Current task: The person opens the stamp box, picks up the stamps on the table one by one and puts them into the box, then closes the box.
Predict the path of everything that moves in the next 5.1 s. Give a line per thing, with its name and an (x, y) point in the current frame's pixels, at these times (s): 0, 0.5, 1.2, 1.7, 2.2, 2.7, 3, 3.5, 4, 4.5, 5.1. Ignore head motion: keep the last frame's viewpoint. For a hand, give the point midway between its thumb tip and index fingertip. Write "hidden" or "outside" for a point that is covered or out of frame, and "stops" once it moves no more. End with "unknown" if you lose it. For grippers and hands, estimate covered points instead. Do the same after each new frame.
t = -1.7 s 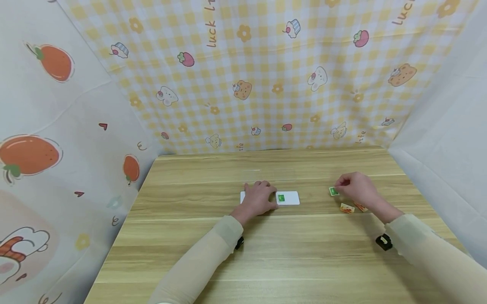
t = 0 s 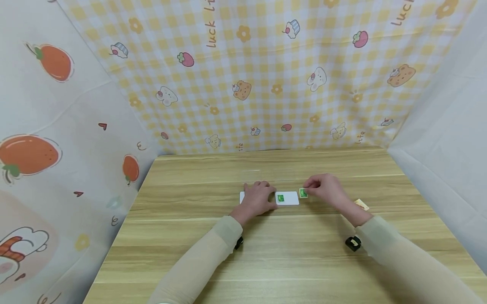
green stamp: (304, 193) (295, 196) (291, 198) stops
right hand: (304, 191) (294, 193) (290, 194) (290, 194) (289, 194) (290, 190) (297, 187) (319, 186) (335, 193) (340, 203) (342, 210)

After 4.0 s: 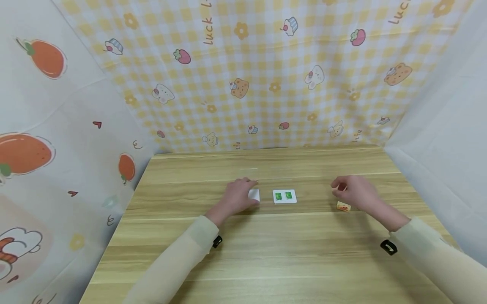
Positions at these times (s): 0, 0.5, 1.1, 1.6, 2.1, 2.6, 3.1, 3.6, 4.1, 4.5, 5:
orange and cream stamp: (343, 207) (343, 207) (342, 206) (341, 206) (341, 207) (340, 206) (342, 208) (339, 207) (333, 203) (323, 201) (307, 195)
left hand: (256, 194) (247, 196) (240, 198) stops
right hand: (332, 191) (338, 201) (339, 208) (340, 209) (340, 209) (339, 208) (340, 207) (338, 205) (330, 200) (322, 198) (306, 192)

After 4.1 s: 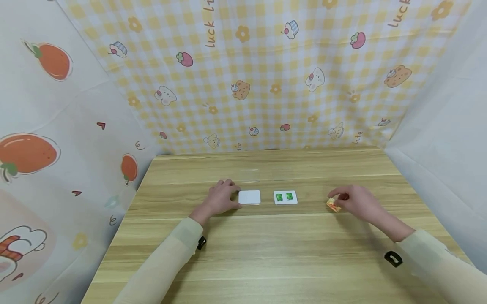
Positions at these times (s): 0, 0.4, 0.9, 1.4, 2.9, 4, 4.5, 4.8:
orange and cream stamp: (333, 204) (323, 202) (308, 196) (288, 194) (253, 196) stops
right hand: (330, 201) (322, 198) (307, 193) (285, 189) (253, 194) (253, 189) (257, 185) (260, 185)

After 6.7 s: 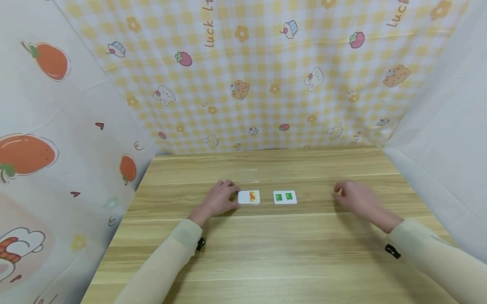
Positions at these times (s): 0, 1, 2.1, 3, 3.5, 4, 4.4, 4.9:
orange and cream stamp: hidden (355, 203) (353, 206) (338, 199) (326, 195) (310, 191) (292, 189) (268, 189)
right hand: (334, 196) (351, 201) (350, 205) (336, 196) (324, 191) (309, 188) (290, 185) (265, 186)

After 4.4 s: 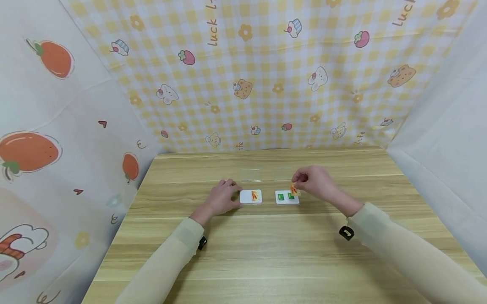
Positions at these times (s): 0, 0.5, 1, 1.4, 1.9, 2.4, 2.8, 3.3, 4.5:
orange and cream stamp: (294, 189) (270, 189) (252, 191) (245, 194) stops
right hand: (292, 185) (268, 186) (250, 187) (243, 190) (243, 192) (245, 192) (244, 190) (249, 192) (251, 197)

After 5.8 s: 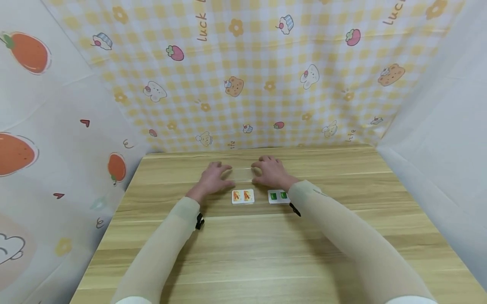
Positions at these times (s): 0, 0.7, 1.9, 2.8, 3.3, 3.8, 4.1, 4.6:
clear plastic box lid: (243, 175) (243, 177) (243, 179) (243, 188) (242, 194) stops
left hand: (230, 176) (233, 177) (232, 178) (231, 191) (231, 198) stops
right hand: (249, 174) (249, 177) (249, 178) (250, 191) (249, 198) stops

